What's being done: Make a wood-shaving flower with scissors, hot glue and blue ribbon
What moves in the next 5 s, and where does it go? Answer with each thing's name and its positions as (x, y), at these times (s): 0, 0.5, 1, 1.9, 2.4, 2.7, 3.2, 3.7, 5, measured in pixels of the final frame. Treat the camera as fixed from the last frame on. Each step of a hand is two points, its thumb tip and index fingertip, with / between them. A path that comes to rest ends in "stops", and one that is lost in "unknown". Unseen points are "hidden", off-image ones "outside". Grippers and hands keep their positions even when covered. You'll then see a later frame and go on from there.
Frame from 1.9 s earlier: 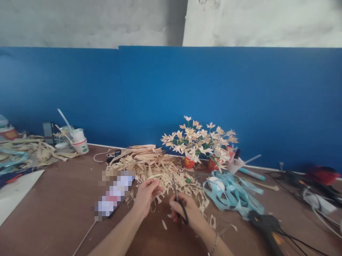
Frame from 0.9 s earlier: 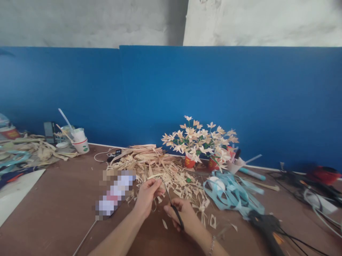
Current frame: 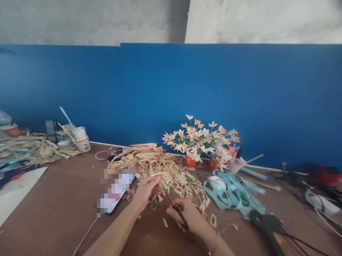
black-handled scissors: (173, 206) (173, 207) (174, 208) (174, 208) (182, 201) (183, 200) (179, 199) (178, 197) (174, 198)
left hand: (162, 177)/(164, 179) (163, 180)/(164, 184) (162, 180)/(161, 188) (160, 177)/(161, 183) (157, 180)/(159, 173) (149, 172)/(152, 173) (154, 176)/(155, 174) (156, 158)/(157, 155) (146, 154)/(148, 156)
right hand: (166, 210)/(171, 216) (168, 216)/(172, 220) (168, 216)/(172, 220) (169, 217)/(171, 220) (174, 198)/(176, 200) (175, 197)/(177, 198) (175, 199)/(174, 200) (176, 198)/(175, 199) (174, 202)/(172, 201)

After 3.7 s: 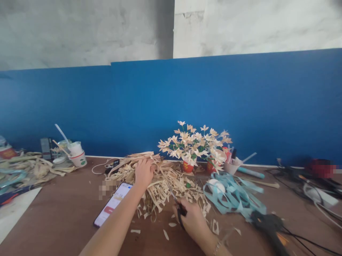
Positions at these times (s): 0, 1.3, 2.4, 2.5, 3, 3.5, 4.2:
thin pinkish wood-shaving strip: hidden hidden (146, 160) (147, 159) (146, 150) (143, 151) hidden
left hand: (153, 166)/(154, 163) (143, 164)/(146, 165) (143, 168)/(144, 170) (144, 167)/(143, 169) (140, 154)/(141, 155) (140, 158)/(141, 155) (153, 181)/(156, 184)

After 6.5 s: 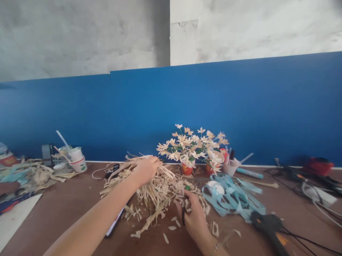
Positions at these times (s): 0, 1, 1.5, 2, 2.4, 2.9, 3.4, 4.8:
black-handled scissors: (184, 204) (191, 200) (188, 198) (185, 202) (184, 202) (175, 212) (173, 211) (181, 204)
long wide pale wood-shaving strip: (167, 171) (175, 184) (170, 193) (166, 197) (158, 197) (149, 199) (149, 200) (151, 187)
left hand: (156, 167)/(162, 164) (160, 198)/(164, 199) (170, 206)/(173, 195) unknown
right hand: (180, 202)/(181, 193) (184, 198)/(186, 192) (177, 203)/(181, 196) (175, 205)/(179, 195) (174, 203)/(179, 196) (167, 217)/(171, 215) (164, 214)/(171, 219) (171, 207)/(174, 204)

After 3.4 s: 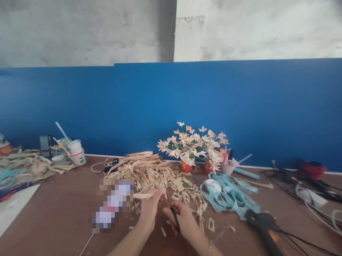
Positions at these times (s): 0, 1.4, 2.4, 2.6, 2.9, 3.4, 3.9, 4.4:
black-handled scissors: (172, 206) (179, 200) (171, 208) stops
long wide pale wood-shaving strip: (148, 195) (151, 182) (149, 182) (149, 182) (146, 181) (145, 181) (147, 177) (150, 176)
left hand: (163, 188)/(163, 196) (162, 187)/(160, 192) (160, 186)/(158, 192) (161, 186)/(159, 192) (161, 186)/(159, 191) (161, 186)/(159, 190) stops
right hand: (162, 209)/(169, 214) (170, 202)/(173, 199) (163, 211)/(165, 215) (162, 210)/(166, 214) (163, 209)/(168, 214) (163, 210)/(168, 215) (163, 213)/(169, 218) (163, 215)/(169, 219)

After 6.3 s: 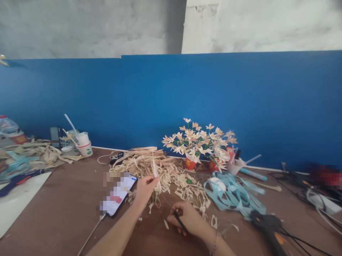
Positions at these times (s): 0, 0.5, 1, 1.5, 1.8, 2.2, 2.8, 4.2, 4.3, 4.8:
black-handled scissors: (174, 213) (175, 212) (175, 210) (174, 209) (174, 208) (174, 207) (174, 206) (179, 208) stops
long wide pale wood-shaving strip: (156, 170) (155, 170) (153, 170) (152, 172) (151, 173) (151, 176) (150, 178) (156, 173) stops
left hand: (160, 177)/(158, 185) (161, 177)/(158, 184) (160, 176)/(158, 182) (160, 177)/(159, 182) (160, 178)/(160, 182) (161, 178)/(160, 181) (162, 179)/(162, 181) (165, 184)/(166, 187) stops
right hand: (168, 219)/(170, 219) (169, 219)/(171, 218) (168, 219)/(171, 218) (168, 216)/(171, 216) (167, 215)/(171, 215) (166, 213)/(171, 215) (167, 212)/(171, 213) (177, 219)/(179, 221) stops

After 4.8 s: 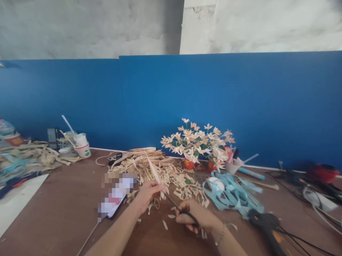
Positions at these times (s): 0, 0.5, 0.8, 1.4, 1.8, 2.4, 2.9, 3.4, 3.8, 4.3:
black-handled scissors: (178, 208) (178, 208) (185, 208) (177, 197) (164, 189) stops
long wide pale wood-shaving strip: (156, 174) (155, 173) (154, 171) (158, 181) hidden hidden hidden hidden hidden hidden
right hand: (176, 220)/(178, 221) (177, 221)/(179, 221) (179, 215)/(180, 210) (176, 197)/(178, 193) (177, 198)/(174, 198) (178, 200)/(175, 199) (176, 200)/(174, 201) (178, 196)/(174, 199) (178, 196)/(174, 191) (179, 197)/(176, 198)

